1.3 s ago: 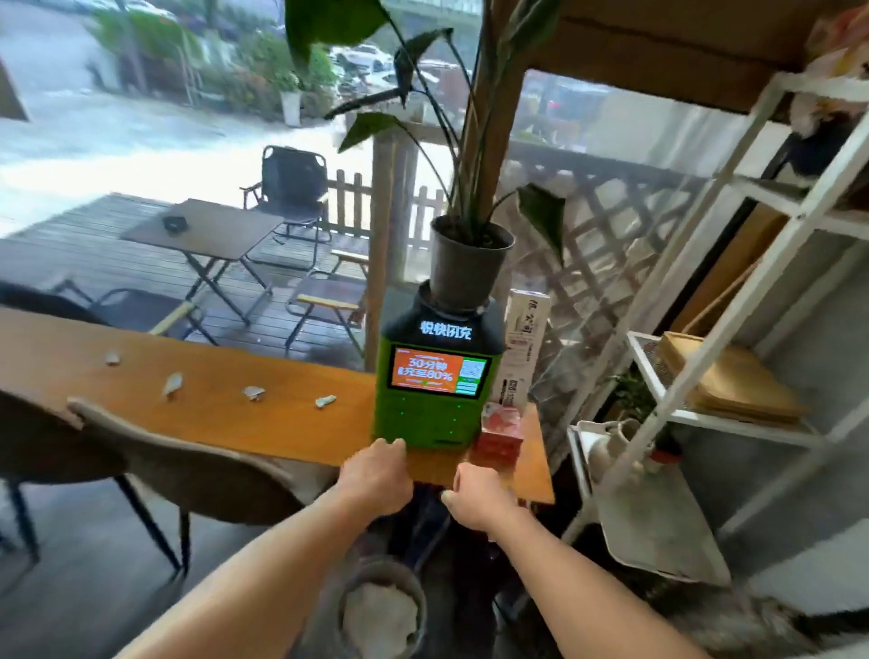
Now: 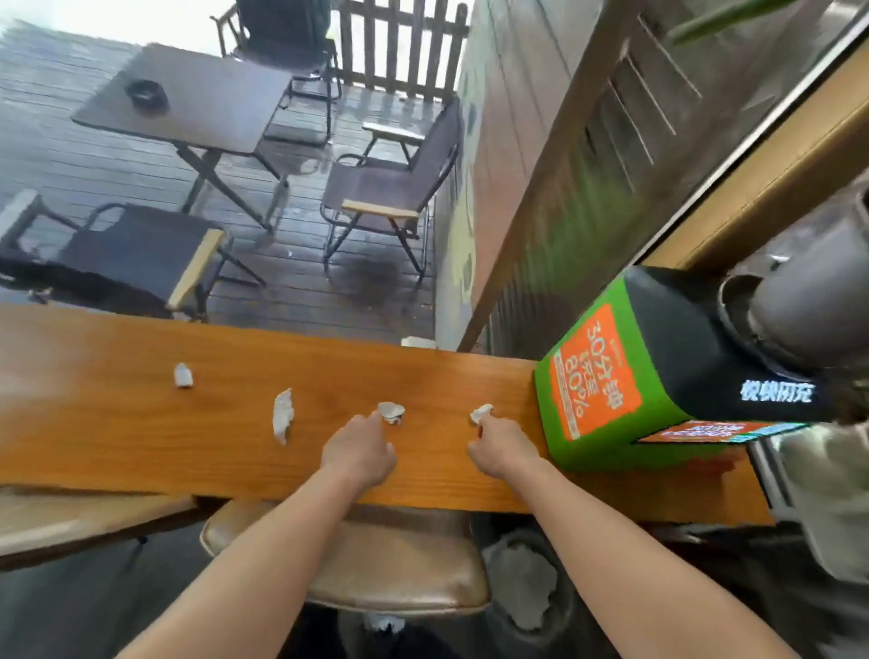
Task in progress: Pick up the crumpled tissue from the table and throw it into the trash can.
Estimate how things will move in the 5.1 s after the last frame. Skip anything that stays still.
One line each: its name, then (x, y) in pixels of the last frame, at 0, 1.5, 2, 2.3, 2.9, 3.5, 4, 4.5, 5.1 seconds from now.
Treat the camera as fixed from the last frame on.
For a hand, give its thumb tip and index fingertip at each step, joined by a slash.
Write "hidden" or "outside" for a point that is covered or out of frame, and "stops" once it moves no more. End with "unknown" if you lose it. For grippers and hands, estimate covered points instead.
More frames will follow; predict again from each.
long crumpled white tissue: (282, 414) (282, 414) (282, 414) (282, 414) (284, 398) (302, 402) hidden hidden hidden
left hand: (385, 436)/(378, 425) (383, 419)/(394, 419) (327, 414)/(335, 423) (275, 400)/(265, 417) (174, 368)/(183, 349) (194, 375)/(195, 360) (206, 394)/(201, 405) (243, 404)/(234, 402) (473, 635)/(483, 597)
right hand: (473, 437)/(482, 416) (475, 431)/(470, 428) (429, 434)/(419, 444) (340, 424)/(340, 432) (269, 394)/(268, 398) (290, 414)/(284, 395) (293, 422)/(276, 430) (322, 447)/(314, 457) outside

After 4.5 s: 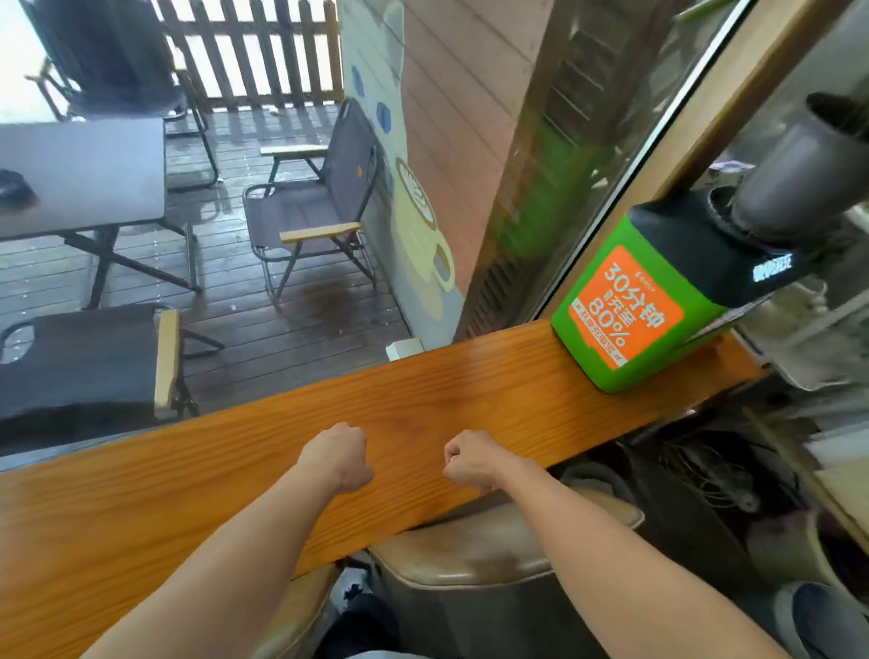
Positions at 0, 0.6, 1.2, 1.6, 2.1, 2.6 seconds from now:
long crumpled white tissue: hidden hidden outside outside (705, 503) hidden
left hand: (359, 464)/(353, 465) (687, 536)/(668, 508) outside (849, 557)/(868, 555) (683, 487)/(690, 486) (607, 495)/(606, 487)
right hand: (460, 465)/(455, 477) (758, 579)/(754, 571) outside outside (707, 504)/(719, 499) (608, 503)/(613, 495)

